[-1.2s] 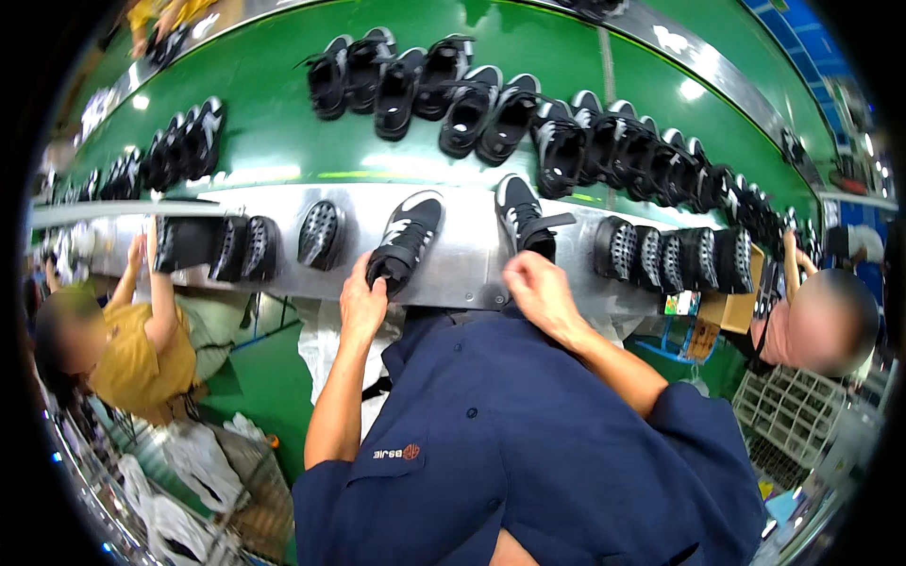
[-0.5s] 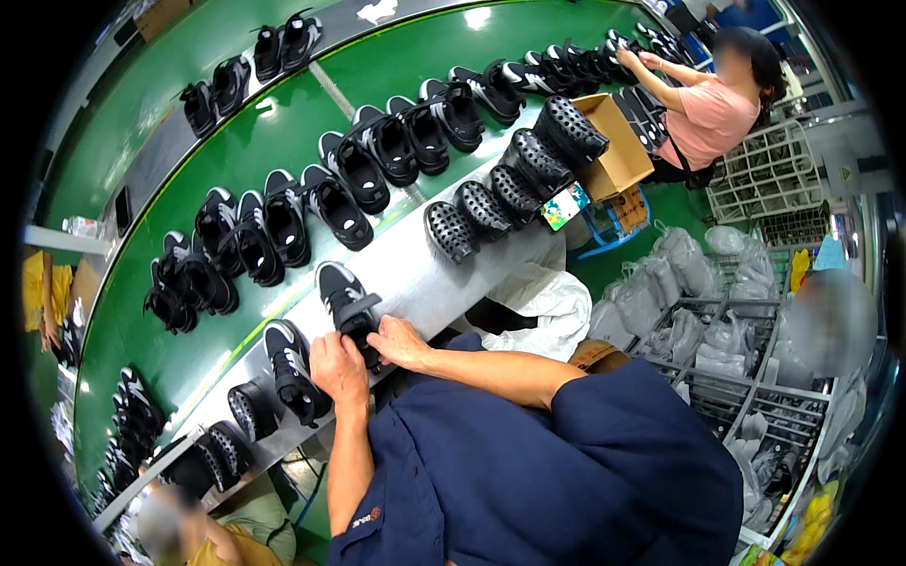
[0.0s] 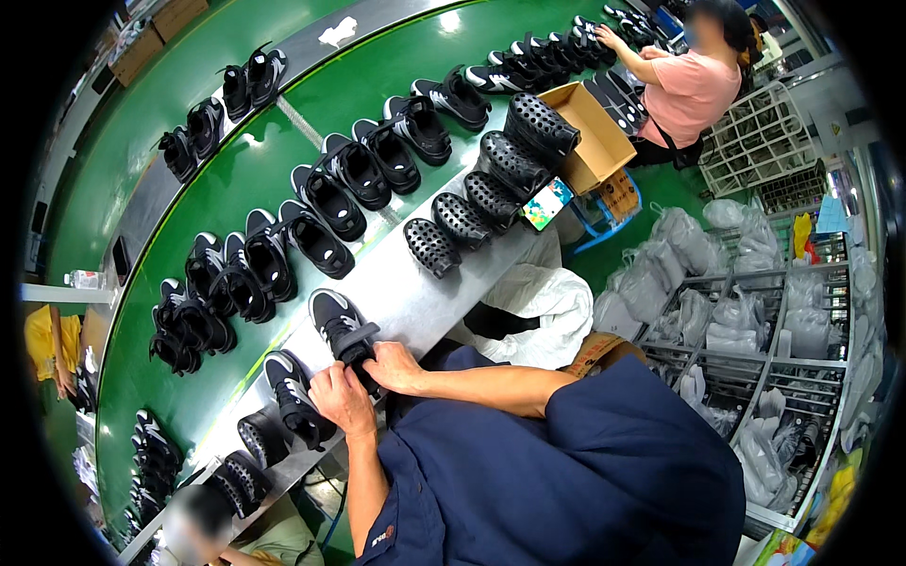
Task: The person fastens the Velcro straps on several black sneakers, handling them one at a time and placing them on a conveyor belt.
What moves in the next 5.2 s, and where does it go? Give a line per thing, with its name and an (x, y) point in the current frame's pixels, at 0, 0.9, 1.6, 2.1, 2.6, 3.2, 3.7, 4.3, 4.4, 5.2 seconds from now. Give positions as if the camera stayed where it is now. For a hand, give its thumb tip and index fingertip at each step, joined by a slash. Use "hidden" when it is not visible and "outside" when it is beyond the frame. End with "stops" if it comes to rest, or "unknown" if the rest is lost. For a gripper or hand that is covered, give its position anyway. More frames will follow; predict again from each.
black Velcro sneaker: (296, 400) (296, 400) (296, 400) (296, 400) (296, 400) (296, 400) (296, 400) (301, 396) (306, 399) (150, 446)
black Velcro sneaker: (344, 333) (336, 341) (338, 342) (332, 350) (337, 349) (336, 342) (331, 347) (314, 363) (321, 366) (154, 417)
pair of black sneakers: (323, 221) (323, 221) (323, 221) (323, 221) (323, 221) (323, 221) (323, 221) (323, 221) (323, 221) (170, 198)
left hand: (343, 369)/(339, 368) (345, 372)/(346, 381) (343, 370)/(350, 383) (346, 375)/(357, 380) (347, 374)/(359, 380) (350, 372)/(343, 370) (352, 371)/(341, 367) (358, 413)/(343, 394) (374, 403)/(352, 390) (182, 436)/(174, 440)
right hand: (366, 363)/(377, 361) (354, 376)/(364, 372) (364, 365)/(370, 366) (320, 355)/(334, 359) (359, 358)/(369, 358) (374, 360)/(375, 342) (371, 358)/(382, 351) (347, 368)/(346, 354) (334, 343)/(334, 322) (171, 191)/(181, 174)

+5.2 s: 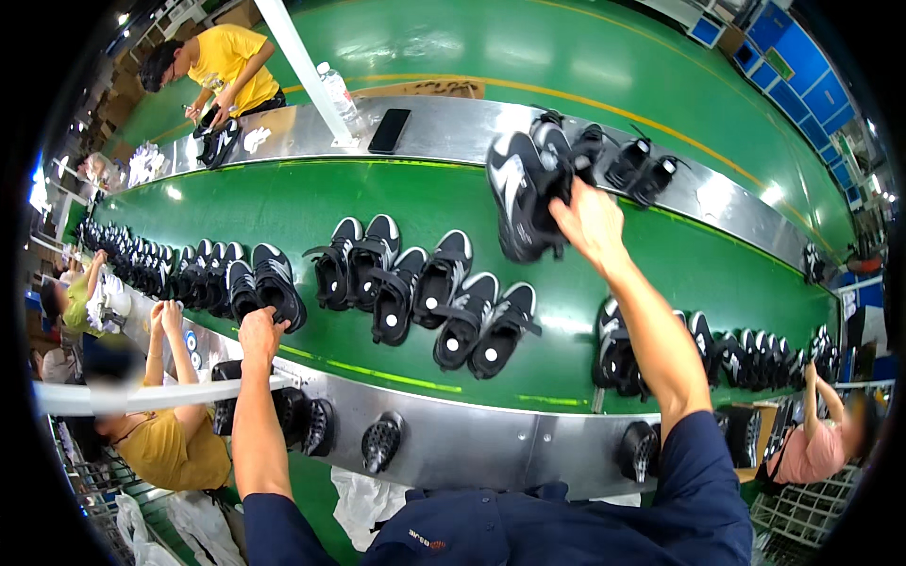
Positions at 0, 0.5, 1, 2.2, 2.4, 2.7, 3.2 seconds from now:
black Velcro sneaker: (243, 290) (265, 292) stops
black Velcro sneaker: (279, 283) (294, 293) stops
pair of black sneakers: (532, 191) (511, 136) (503, 136) stops
pair of black sneakers: (484, 325) (484, 325) (483, 322) (730, 210) (710, 202) (694, 197) (694, 197)
pair of black sneakers: (420, 286) (420, 286) (420, 286) (427, 294) (425, 296) (403, 205) (449, 125)
left hand: (288, 327)/(275, 318) (328, 354)/(330, 321) (386, 333)/(381, 324) (431, 351)/(420, 340) (433, 350)/(420, 339) (425, 257)/(410, 250) (465, 161)/(451, 156)
right hand: (557, 204)/(573, 201) (502, 128)/(517, 126) (452, 373)/(469, 333) (710, 241)/(720, 232) (700, 220)/(708, 209) (639, 189)/(647, 172) (500, 166)/(512, 150)

